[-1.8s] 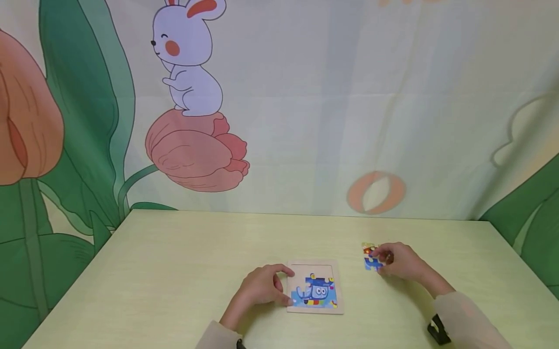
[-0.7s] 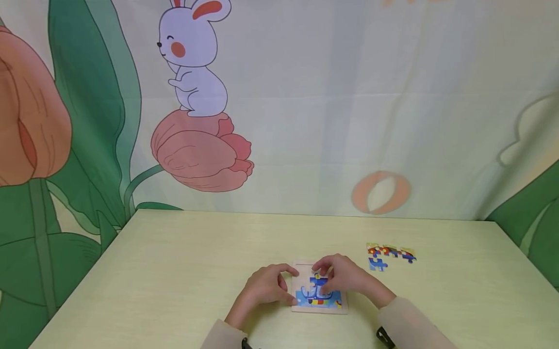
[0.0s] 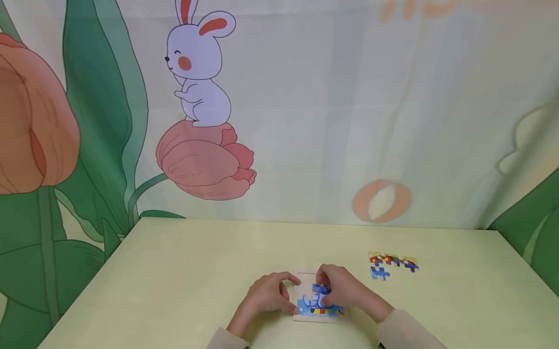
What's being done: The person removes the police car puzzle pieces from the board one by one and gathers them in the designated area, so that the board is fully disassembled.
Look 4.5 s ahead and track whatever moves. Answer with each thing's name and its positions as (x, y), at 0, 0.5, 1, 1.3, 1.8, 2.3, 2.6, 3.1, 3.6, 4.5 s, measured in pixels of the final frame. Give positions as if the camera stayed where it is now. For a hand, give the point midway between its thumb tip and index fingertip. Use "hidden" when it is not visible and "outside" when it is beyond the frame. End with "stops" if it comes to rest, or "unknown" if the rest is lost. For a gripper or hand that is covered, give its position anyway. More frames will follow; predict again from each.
puzzle piece with police car windshield and eye: (321, 293) (322, 294) (322, 292) (327, 288) (367, 273) (397, 272) (398, 274) (399, 275) (398, 277) hidden
right hand: (314, 284) (314, 289) (314, 284) (322, 277) (358, 265) (385, 264) (388, 266) (389, 268) (387, 269) (360, 269)

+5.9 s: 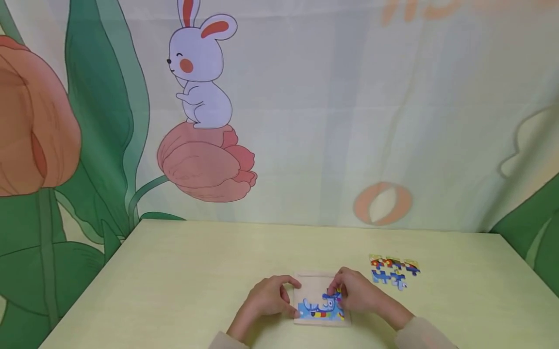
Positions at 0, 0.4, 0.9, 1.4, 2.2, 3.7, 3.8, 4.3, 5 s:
blue edge puzzle piece with purple detail: (334, 297) (334, 296) (335, 295) (339, 292) (409, 279) (419, 285) stops
right hand: (330, 291) (330, 292) (329, 291) (335, 285) (399, 272) (409, 277) (408, 276) (409, 273) (324, 283)

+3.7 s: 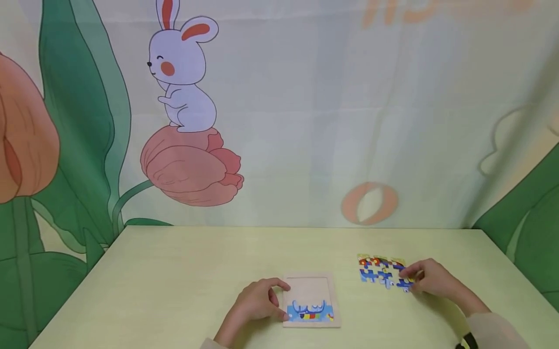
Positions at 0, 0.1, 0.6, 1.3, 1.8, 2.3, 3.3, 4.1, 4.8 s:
light blue corner puzzle piece with white spot: (294, 311) (294, 311) (294, 311) (294, 311) (294, 312) (295, 311) (294, 312) (351, 293) (370, 292)
right hand: (396, 275) (395, 274) (396, 271) (313, 284) (293, 298) (293, 300) (294, 298) (343, 280) (363, 285)

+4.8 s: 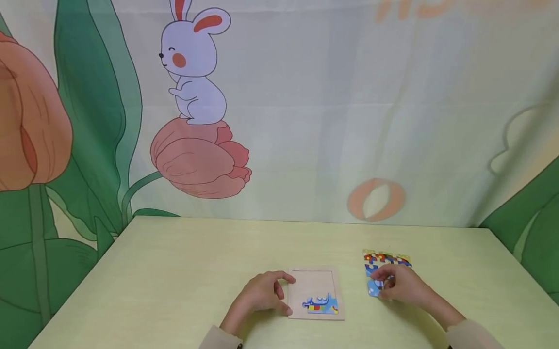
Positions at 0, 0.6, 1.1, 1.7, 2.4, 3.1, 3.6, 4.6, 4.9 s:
puzzle piece with red and yellow stripes: (314, 307) (314, 307) (314, 307) (314, 307) (313, 306) (314, 306) (317, 303) (397, 288) (397, 290)
right hand: (367, 280) (368, 281) (358, 280) (318, 291) (313, 294) (314, 297) (316, 294) (387, 276) (386, 280)

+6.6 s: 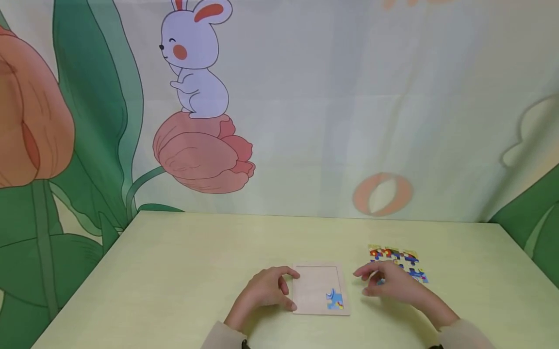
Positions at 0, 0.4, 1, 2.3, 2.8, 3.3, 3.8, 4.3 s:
blue corner puzzle piece with yellow detail: (335, 300) (335, 300) (334, 300) (357, 285) (411, 282) (425, 290) (424, 292) hidden
right hand: (352, 277) (326, 285) (327, 291) (349, 276) (399, 275) (411, 281) (408, 281) unknown

